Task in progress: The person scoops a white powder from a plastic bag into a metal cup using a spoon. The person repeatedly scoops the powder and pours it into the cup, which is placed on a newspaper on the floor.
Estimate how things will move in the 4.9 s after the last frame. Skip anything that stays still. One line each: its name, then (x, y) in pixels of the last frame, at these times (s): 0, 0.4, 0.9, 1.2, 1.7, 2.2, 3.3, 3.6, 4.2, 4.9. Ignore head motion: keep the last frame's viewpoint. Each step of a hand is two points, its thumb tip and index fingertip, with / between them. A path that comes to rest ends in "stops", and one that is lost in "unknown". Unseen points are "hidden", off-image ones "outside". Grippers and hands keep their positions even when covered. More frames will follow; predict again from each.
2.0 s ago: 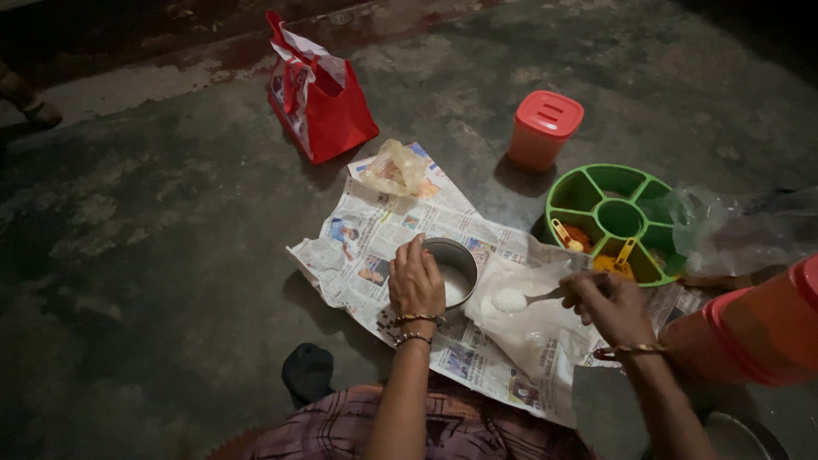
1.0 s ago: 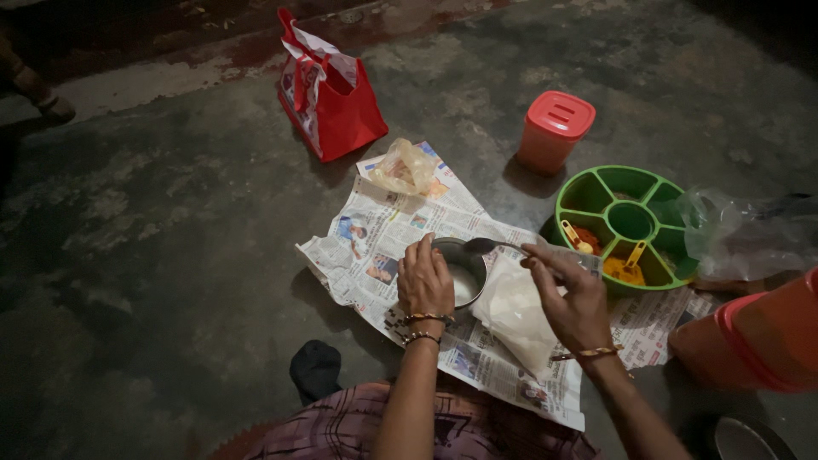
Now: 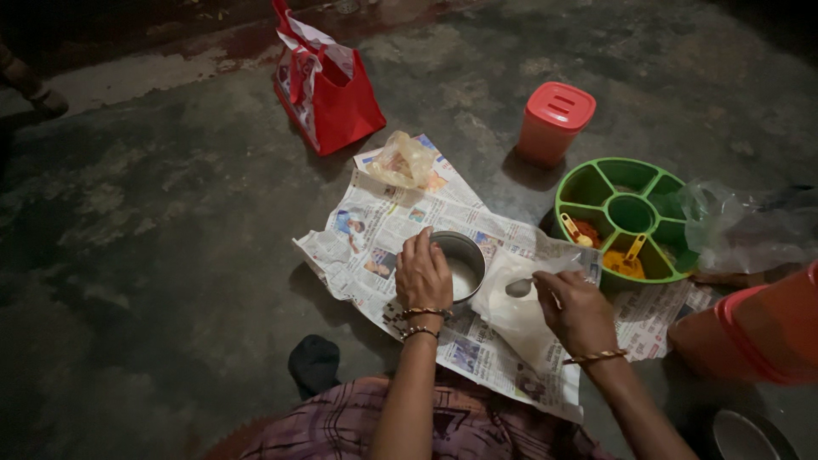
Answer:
metal spoon: (533, 282) (513, 294) (531, 293) (543, 295) (543, 265) (490, 243) (535, 280) (513, 292) (530, 295) (543, 291)
right hand: (539, 290)/(537, 278) (521, 294)/(519, 288) (562, 278)/(554, 279) (580, 278)/(572, 281) (590, 254)/(581, 254) (513, 257)/(509, 241) (542, 288)/(538, 276) (521, 298)/(519, 286) (561, 284)/(552, 283) (587, 278)/(573, 282)

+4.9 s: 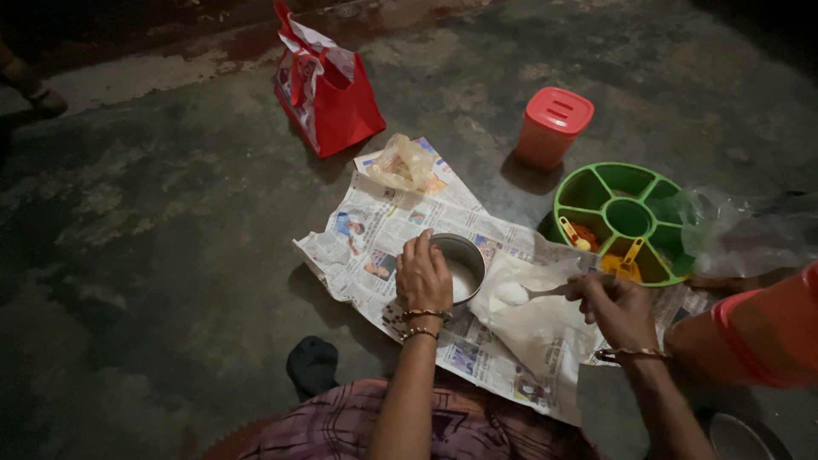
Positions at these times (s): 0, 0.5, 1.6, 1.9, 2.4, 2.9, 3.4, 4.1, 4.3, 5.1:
metal spoon: (542, 293) (507, 267) (538, 267) (532, 277) (528, 288) (537, 281) (519, 294) (518, 297) (512, 299) (522, 299)
right hand: (585, 280)/(572, 283) (545, 263)/(536, 261) (577, 269)/(567, 259) (553, 286)/(549, 271) (547, 290)/(544, 278) (551, 286)/(551, 275) (529, 304)/(528, 292) (528, 310)/(521, 297) (523, 316)/(516, 302) (532, 310)/(529, 294)

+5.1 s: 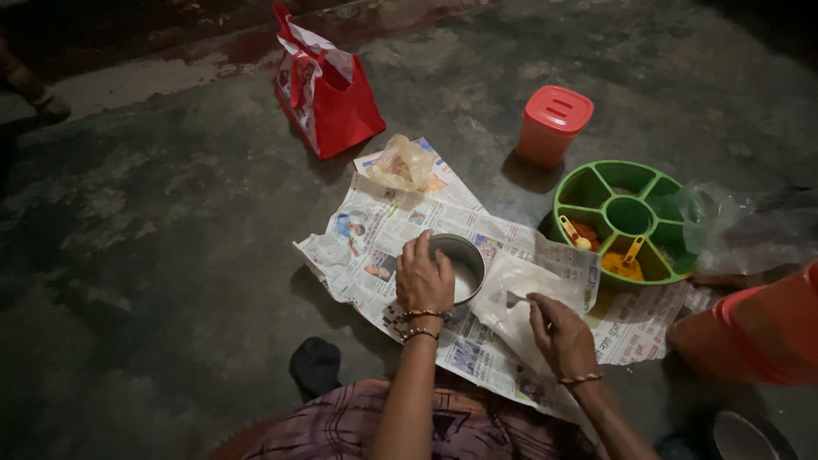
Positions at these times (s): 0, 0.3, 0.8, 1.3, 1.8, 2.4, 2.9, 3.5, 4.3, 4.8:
metal spoon: (523, 299) (529, 280) (526, 281) (535, 288) (524, 295) (528, 297) (545, 292) (509, 259) (529, 258) (533, 282)
right hand: (532, 310)/(530, 294) (536, 294)/(534, 277) (528, 291)/(526, 278) (539, 284)/(542, 277) (538, 285)/(537, 277) (554, 283)/(550, 282) (587, 276)/(579, 278) (550, 252)/(542, 248) (576, 253)/(564, 250) (538, 285)/(538, 275)

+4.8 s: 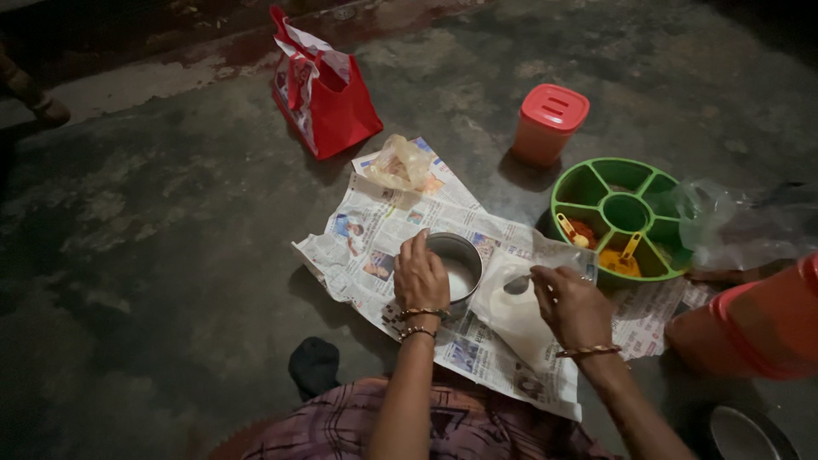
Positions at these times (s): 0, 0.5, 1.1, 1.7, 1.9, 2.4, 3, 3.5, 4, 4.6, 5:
metal spoon: (530, 279) (511, 293) (527, 292) (536, 296) (538, 296) (538, 291) (488, 263) (489, 255) (535, 268) (546, 272) (544, 278)
right hand: (535, 281)/(535, 272) (519, 295)/(518, 287) (551, 282)/(546, 278) (570, 284)/(563, 282) (572, 282)/(566, 283) (580, 273)/(570, 278) (517, 255)/(514, 251) (512, 270)/(507, 258) (575, 272)/(567, 261) (576, 276)/(574, 264) (573, 280)/(570, 269)

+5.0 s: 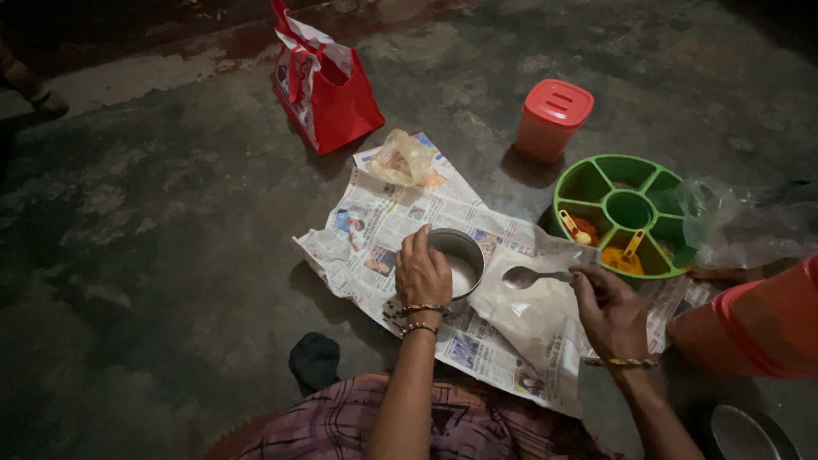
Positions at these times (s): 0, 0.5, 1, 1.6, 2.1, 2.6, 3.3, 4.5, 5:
metal spoon: (547, 276) (541, 279) (534, 289) (525, 299) (528, 299) (531, 297) (538, 293) (538, 284) (534, 282)
right hand: (577, 278)/(573, 267) (568, 283)/(567, 273) (548, 296)/(547, 285) (553, 294)/(548, 288) (560, 293)/(555, 289) (564, 292)/(559, 286) (579, 288)/(571, 284) (581, 274)/(572, 275) (575, 269)/(566, 272)

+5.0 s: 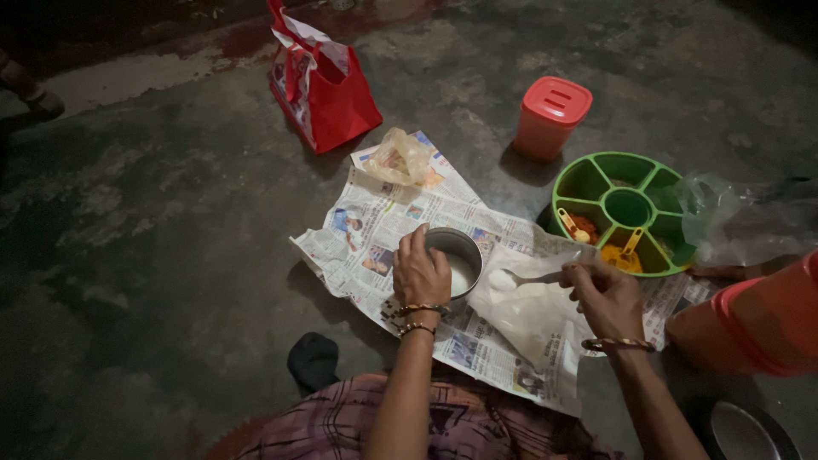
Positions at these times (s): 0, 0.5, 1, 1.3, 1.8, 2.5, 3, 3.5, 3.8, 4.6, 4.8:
metal spoon: (533, 280) (534, 270) (492, 252) (507, 247) (543, 275) (531, 275) (514, 293) (529, 289) (538, 291) (512, 256) (497, 246)
right hand: (574, 266)/(565, 270) (582, 261)/(573, 261) (527, 262)/(522, 251) (536, 269)/(529, 253) (583, 262)/(574, 257) (539, 285)/(538, 272) (524, 287)/(521, 280) (568, 275)/(558, 276) (582, 274)/(573, 276) (561, 247)/(548, 244) (538, 253)/(528, 242)

